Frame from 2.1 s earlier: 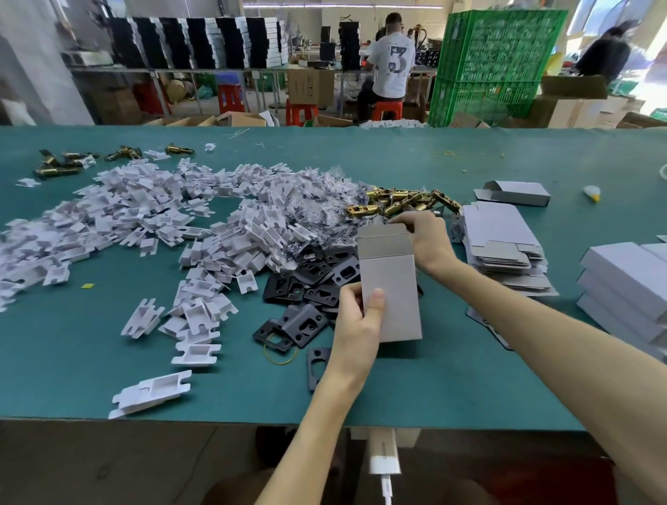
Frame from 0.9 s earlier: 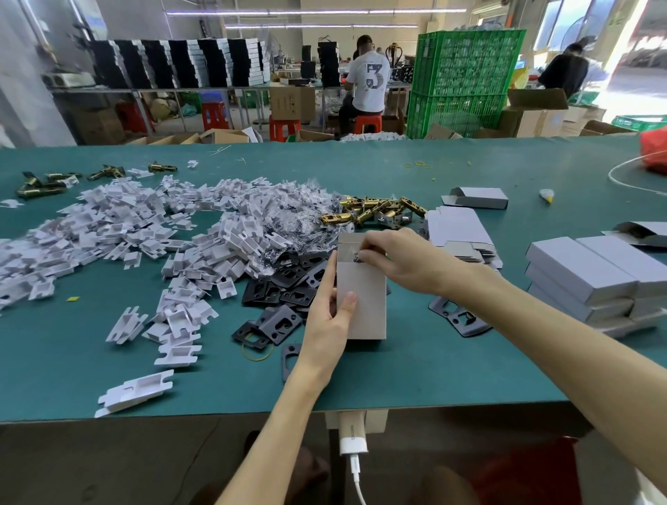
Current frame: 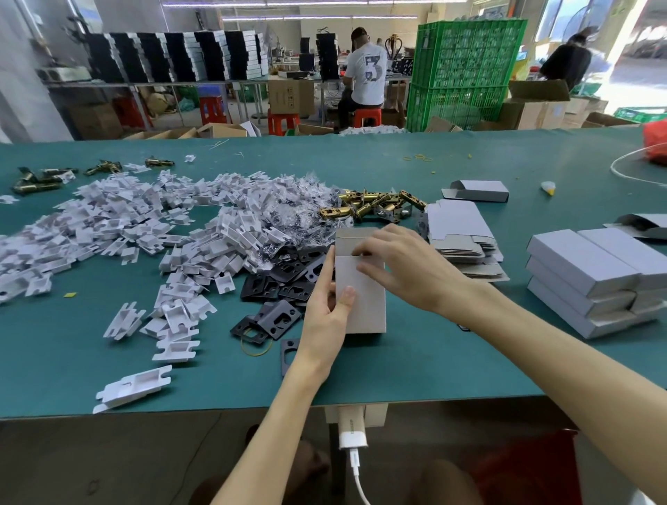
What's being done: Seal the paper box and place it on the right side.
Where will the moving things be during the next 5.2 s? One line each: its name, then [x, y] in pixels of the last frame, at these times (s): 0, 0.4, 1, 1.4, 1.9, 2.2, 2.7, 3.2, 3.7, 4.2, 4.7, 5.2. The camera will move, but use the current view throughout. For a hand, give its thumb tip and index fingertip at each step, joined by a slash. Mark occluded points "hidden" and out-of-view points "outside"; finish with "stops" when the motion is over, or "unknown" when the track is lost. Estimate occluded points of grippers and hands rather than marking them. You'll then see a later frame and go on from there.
white paper box: [361, 288] [363, 289] [381, 313] [390, 328] [390, 330] [387, 333] [368, 305] [403, 300] [396, 299] [392, 301] stops
left hand: [352, 283]/[332, 245] [352, 285]/[335, 246] [357, 283]/[353, 271] [353, 286]/[365, 291] [349, 283]/[362, 285] [347, 285]/[350, 264] [313, 277]/[314, 282] [350, 275]/[346, 295] [350, 282]/[349, 265] [341, 281]/[345, 263] [339, 287]/[343, 263] [340, 281]/[347, 256]
right hand: [358, 261]/[359, 252] [369, 265]/[376, 235] [381, 288]/[374, 276] [383, 288]/[373, 293] [385, 286]/[371, 290] [379, 288]/[382, 276] [368, 307]/[375, 286] [404, 275]/[400, 292] [406, 274]/[400, 288] [406, 276]/[396, 291] [401, 278]/[390, 293] [397, 278]/[385, 288]

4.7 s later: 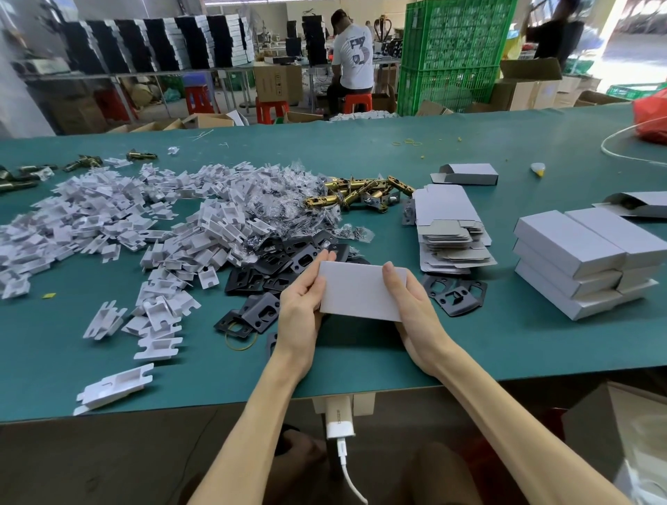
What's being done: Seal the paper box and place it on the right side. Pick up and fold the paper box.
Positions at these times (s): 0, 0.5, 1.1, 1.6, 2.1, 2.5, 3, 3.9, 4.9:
white paper box: [361, 291] [359, 289] [364, 290] [379, 311] [529, 287] [570, 299] [566, 286] stops
white paper box: [445, 207] [445, 207] [445, 207] [445, 207] [445, 207] [445, 207] [445, 207] [444, 208] [307, 274]
left hand: [323, 278]/[327, 253] [323, 271]/[329, 245] [340, 283]/[329, 249] [346, 287]/[351, 265] [352, 296]/[369, 288] [350, 297]/[369, 289] [350, 298]/[369, 295] [348, 299]/[365, 296] [306, 273]/[314, 262]
right hand: [384, 266]/[375, 281] [380, 266]/[370, 276] [379, 265]/[379, 265] [351, 332]/[362, 270] [500, 296]/[520, 262] [499, 288]/[478, 254] [490, 291]/[478, 264] [429, 243]/[447, 236] [338, 329]/[364, 263]

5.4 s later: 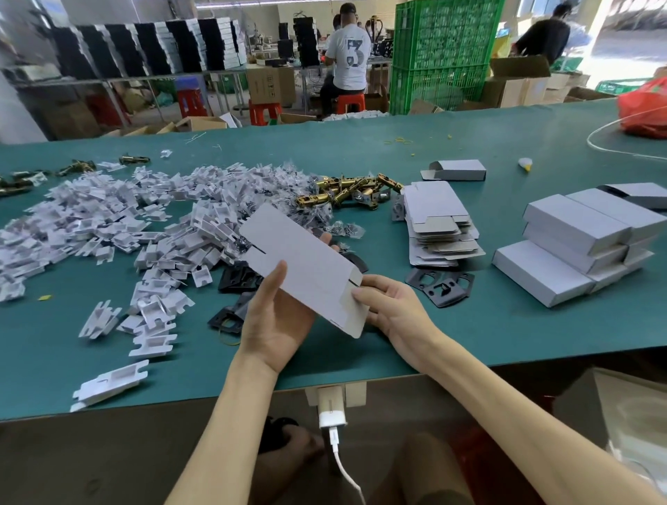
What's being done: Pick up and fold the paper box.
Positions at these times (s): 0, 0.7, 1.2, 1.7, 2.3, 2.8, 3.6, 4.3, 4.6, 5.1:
white paper box: [304, 268] [308, 271] [304, 276] [330, 278] [344, 291] [344, 299] [348, 325] [355, 331] [352, 329] [338, 283]
left hand: [301, 256]/[316, 246] [314, 264]/[335, 249] [284, 265]/[317, 262] [327, 259]/[323, 266] [329, 277]/[337, 281] [324, 271]/[330, 267] [330, 277]/[337, 274] [332, 276]/[346, 275] [328, 272]/[334, 251] [287, 263]/[286, 270]
right hand: [353, 293]/[345, 283] [353, 292]/[345, 284] [337, 288]/[330, 283] [345, 287]/[338, 283] [362, 271]/[357, 291] [367, 270]/[372, 248] [357, 280]/[350, 273] [358, 280]/[349, 278] [353, 279]/[365, 263] [359, 280]/[367, 271]

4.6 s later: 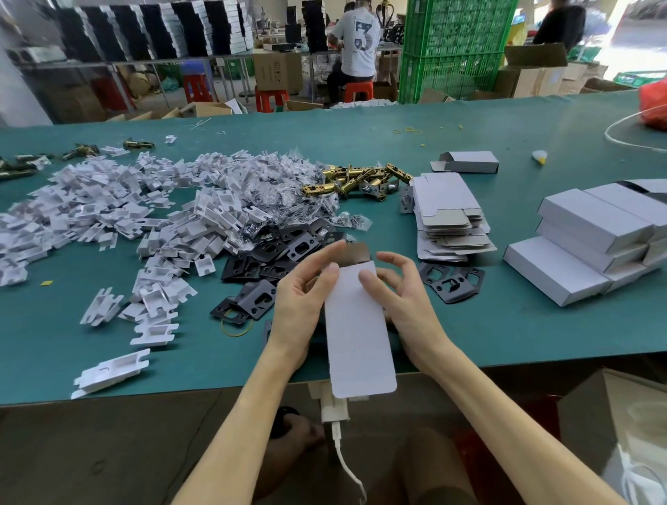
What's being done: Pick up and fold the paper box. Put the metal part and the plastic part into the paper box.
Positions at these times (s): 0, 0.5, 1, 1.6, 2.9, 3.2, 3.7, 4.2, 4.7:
white paper box: [357, 324] [344, 276] [361, 272] [360, 273] [365, 274] [365, 273] [356, 286] [351, 258] [327, 250]
left hand: [334, 264]/[341, 243] [292, 254]/[291, 262] [299, 250]/[302, 267] [296, 255]/[307, 245] [318, 265]/[310, 238] [319, 264]/[312, 237] [302, 261]/[320, 261] [337, 266]/[337, 261] [319, 253]/[317, 263]
right hand: [360, 272]/[373, 257] [366, 274]/[374, 264] [375, 274]/[375, 267] [381, 269]/[377, 264] [377, 270]/[372, 264] [377, 270]/[373, 263] [360, 300]/[376, 239] [354, 263]/[352, 252] [374, 184]/[369, 159]

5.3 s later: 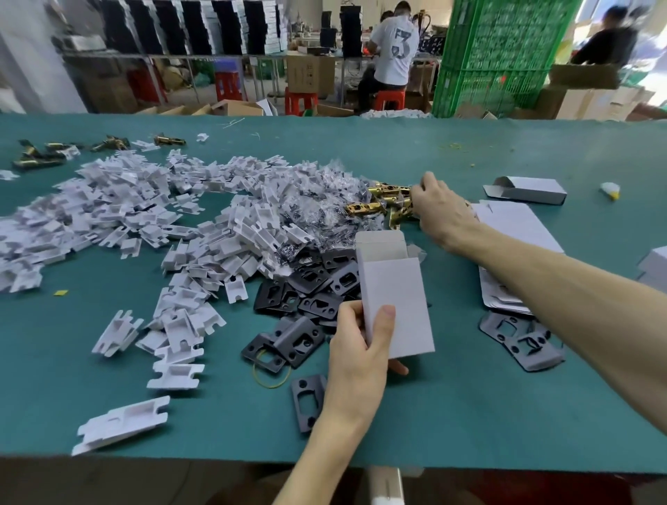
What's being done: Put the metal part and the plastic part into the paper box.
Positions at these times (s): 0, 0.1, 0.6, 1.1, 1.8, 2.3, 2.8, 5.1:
white paper box: [395, 299] [396, 298] [404, 298] [411, 304] [415, 322] [410, 323] [417, 289] hidden
brass door latch: hidden hidden [425, 187] [422, 250] hidden hidden hidden hidden
left hand: [391, 305]/[381, 309] [391, 307]/[380, 307] [393, 312]/[382, 307] [403, 323]/[386, 305] [417, 327]/[403, 304] [415, 326]/[401, 310] [385, 346]/[393, 339] unknown
right hand: [432, 207]/[424, 204] [427, 205]/[419, 203] [453, 140]/[446, 141] [422, 207]/[418, 206] [401, 274]/[404, 268] [355, 259]/[349, 246] [309, 283]/[307, 286] [277, 236]/[274, 243]

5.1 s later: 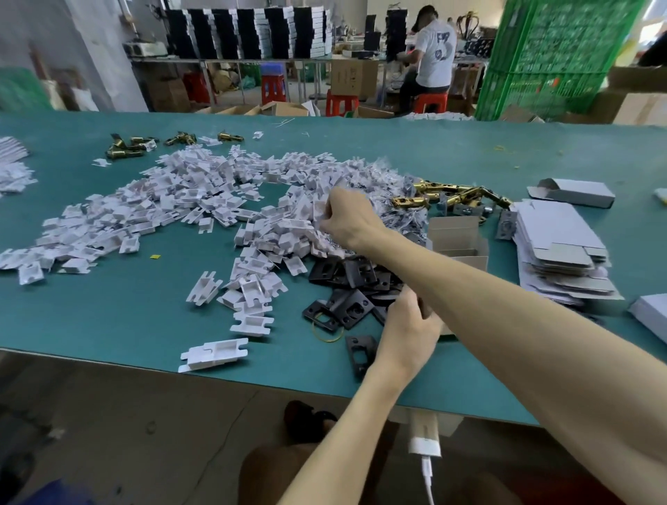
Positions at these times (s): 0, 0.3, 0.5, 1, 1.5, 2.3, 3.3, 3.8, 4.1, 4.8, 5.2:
white paper box: hidden [453, 285] [455, 285] [438, 283] [433, 278] [442, 282] [413, 273] [415, 275] [417, 276] [427, 281] [427, 284]
white plastic part: [321, 211] [377, 190] [444, 204] [433, 217] hidden hidden hidden hidden hidden hidden hidden
black strike plate: hidden hidden hidden hidden hidden hidden hidden [437, 230] [443, 260] [441, 208] [421, 240]
right hand: [335, 218]/[334, 223] [382, 194]/[372, 170] [442, 213]/[439, 184] [429, 213]/[427, 194] [460, 213]/[452, 212] [446, 248]/[458, 247] [403, 267]/[408, 266] [440, 226]/[430, 231] [444, 258]/[437, 245] [451, 196]/[454, 182] [433, 229]/[420, 229]

